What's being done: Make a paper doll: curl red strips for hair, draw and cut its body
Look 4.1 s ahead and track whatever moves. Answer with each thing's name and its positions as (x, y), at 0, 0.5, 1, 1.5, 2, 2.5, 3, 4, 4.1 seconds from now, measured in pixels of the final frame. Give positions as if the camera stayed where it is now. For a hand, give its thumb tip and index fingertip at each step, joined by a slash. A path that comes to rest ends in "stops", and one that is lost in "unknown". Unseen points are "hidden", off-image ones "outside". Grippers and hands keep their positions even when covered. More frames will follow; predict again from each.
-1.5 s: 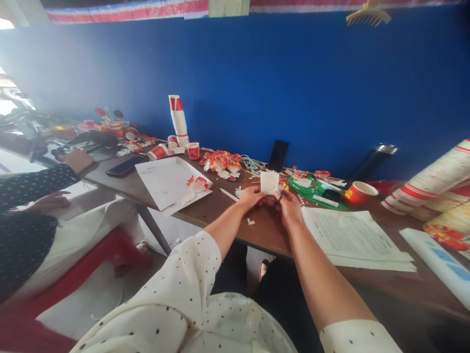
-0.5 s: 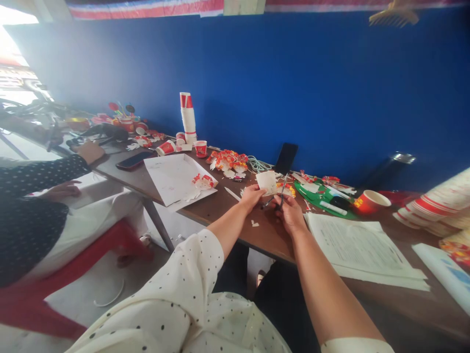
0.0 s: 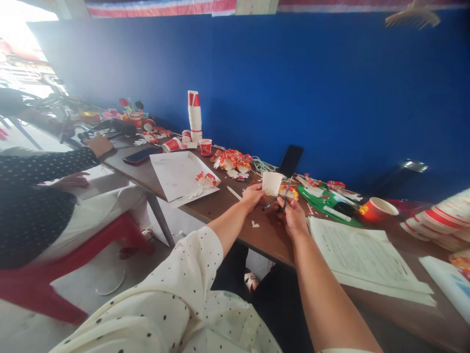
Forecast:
white square paper piece: (272, 183) (274, 184) (271, 171) (257, 164) (258, 164) (270, 184) (268, 204) stops
white doll body cutout: hidden hidden hidden (251, 194) (252, 203) (282, 197) (281, 186) (273, 193) (273, 196)
black-handled scissors: (284, 200) (287, 201) (313, 189) (313, 199) (312, 208) stops
left hand: (267, 193)/(271, 188) (270, 193)/(272, 187) (268, 178)/(270, 176) (254, 171)/(256, 171) (254, 169)/(256, 170) (262, 184)/(264, 182) (268, 189)/(269, 191) (267, 192)/(266, 193) (267, 195)/(266, 196)
right hand: (279, 198)/(280, 196) (281, 197)/(283, 196) (308, 200)/(314, 194) (280, 198)/(280, 199) (251, 201)/(252, 199) (282, 193)/(284, 196) (285, 191)/(285, 195) (281, 211)/(277, 206) (285, 208)/(277, 203)

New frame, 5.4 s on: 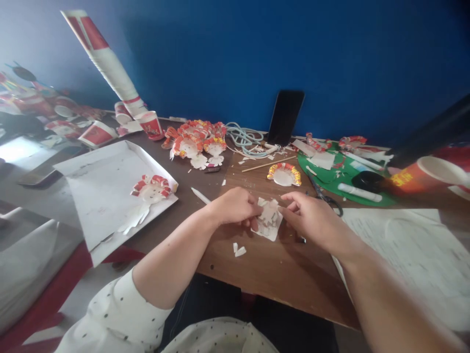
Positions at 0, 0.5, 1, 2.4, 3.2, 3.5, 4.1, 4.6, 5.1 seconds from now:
white square paper piece: (268, 225) (268, 212) stops
black ballpoint pen: (303, 238) (303, 238) (303, 238) (303, 238) (303, 238) (303, 238) (299, 224) (279, 187) (277, 190)
left hand: (264, 213)/(256, 225) (263, 204)/(255, 215) (254, 209)/(256, 207) (254, 206)/(254, 204) (260, 232)/(263, 234) (262, 234)/(263, 235) (268, 240)/(268, 233) stops
right hand: (279, 209)/(279, 201) (275, 210)/(276, 206) (274, 209)/(270, 204) (275, 209)/(271, 206) (305, 191)/(298, 187) (324, 206)/(314, 204) (321, 214)/(312, 217) (283, 197)/(285, 197) (272, 208)/(274, 207)

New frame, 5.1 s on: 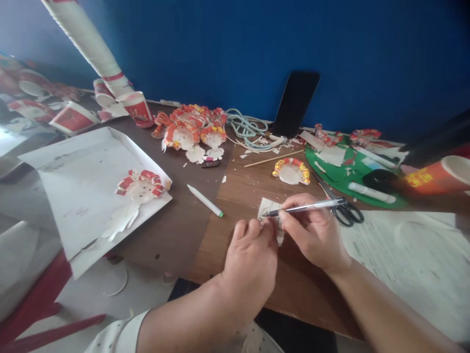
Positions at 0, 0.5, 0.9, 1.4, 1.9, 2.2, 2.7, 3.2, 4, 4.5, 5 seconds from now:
black ballpoint pen: (305, 207) (303, 201) (293, 202) (295, 200) (309, 195) (305, 197) (303, 196) (298, 199) (318, 197) (307, 198) (300, 200)
left hand: (273, 247)/(274, 235) (270, 244)/(273, 225) (270, 246)/(271, 237) (271, 245)/(272, 236) (272, 245)/(276, 224) (273, 247)/(275, 224) (274, 246)/(274, 226) (274, 244)/(273, 232) (272, 245)/(275, 226) stops
right hand: (281, 213)/(282, 211) (282, 209)/(284, 208) (274, 209)/(278, 208) (276, 208)/(280, 206) (285, 200)/(290, 202) (283, 201)/(288, 202) (279, 202)/(284, 202) (276, 206)/(280, 205) (291, 201)/(297, 203) (281, 203)/(287, 203) (276, 205)/(281, 205)

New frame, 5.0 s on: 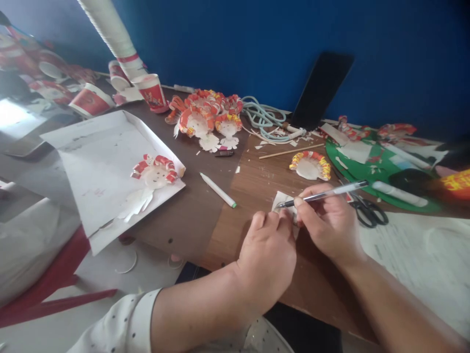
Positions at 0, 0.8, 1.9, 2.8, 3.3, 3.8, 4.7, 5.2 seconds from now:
black ballpoint pen: (322, 195) (319, 193) (331, 189) (329, 192) (319, 194) (325, 191) (335, 191) (331, 190)
right hand: (294, 199)/(299, 200) (293, 196)/(300, 196) (300, 191)/(308, 194) (299, 194)/(307, 195) (293, 199)/(298, 200) (296, 194)/(304, 196) (306, 193)/(314, 194) (301, 192)/(311, 194)

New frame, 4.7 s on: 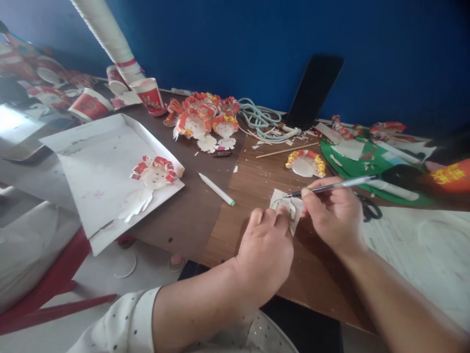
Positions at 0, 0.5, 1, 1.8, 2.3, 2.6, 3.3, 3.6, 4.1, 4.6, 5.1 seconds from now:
white doll body cutout: (288, 208) (288, 208) (288, 208) (288, 208) (288, 208) (288, 208) (288, 208) (288, 208) (285, 209) (274, 213) hidden
black ballpoint pen: (330, 186) (325, 186) (327, 182) (325, 189) (311, 192) (313, 189) (321, 185) (322, 185) (362, 183) (333, 196) (320, 198)
left hand: (285, 237)/(287, 219) (284, 236)/(288, 218) (284, 236)/(287, 218) (284, 235)/(289, 216) (283, 237)/(284, 229) (283, 236)/(286, 220) (284, 237)/(287, 219) (284, 237)/(288, 220) (284, 235)/(285, 220) (272, 237)/(269, 237) (275, 220)/(270, 217)
right hand: (302, 189)/(309, 190) (298, 188)/(307, 190) (298, 186)/(306, 188) (296, 193)/(303, 193) (289, 199)/(292, 198) (290, 196)/(294, 195) (297, 190)/(302, 190) (298, 190)/(303, 189) (330, 178)/(326, 171) (332, 198)/(323, 179) (340, 193)/(329, 174)

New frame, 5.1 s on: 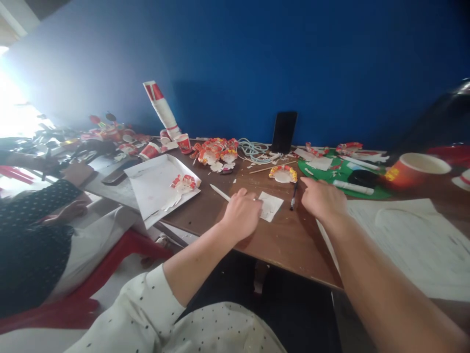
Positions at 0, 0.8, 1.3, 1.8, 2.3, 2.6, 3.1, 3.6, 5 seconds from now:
white square paper piece: (270, 206) (270, 206) (270, 206) (272, 196) (281, 191) (277, 201) (276, 200) (274, 205) (272, 208)
white doll body cutout: hidden hidden hidden hidden hidden (236, 205) (241, 200) (257, 196) (272, 206)
left hand: (257, 206)/(256, 208) (260, 192)/(249, 193) (260, 205)/(252, 197) (263, 192)/(261, 192) (269, 186)/(268, 187) (228, 174)/(234, 172) (241, 204)/(241, 195) (261, 191)/(256, 190) (268, 198)/(263, 201)
right hand: (307, 190)/(301, 179) (341, 185)/(337, 178) (331, 188)/(326, 183) (332, 185)/(327, 178) (288, 194)/(290, 179) (285, 202)/(282, 186) (283, 202)/(281, 187) (281, 202)/(279, 193) (284, 208)/(278, 199)

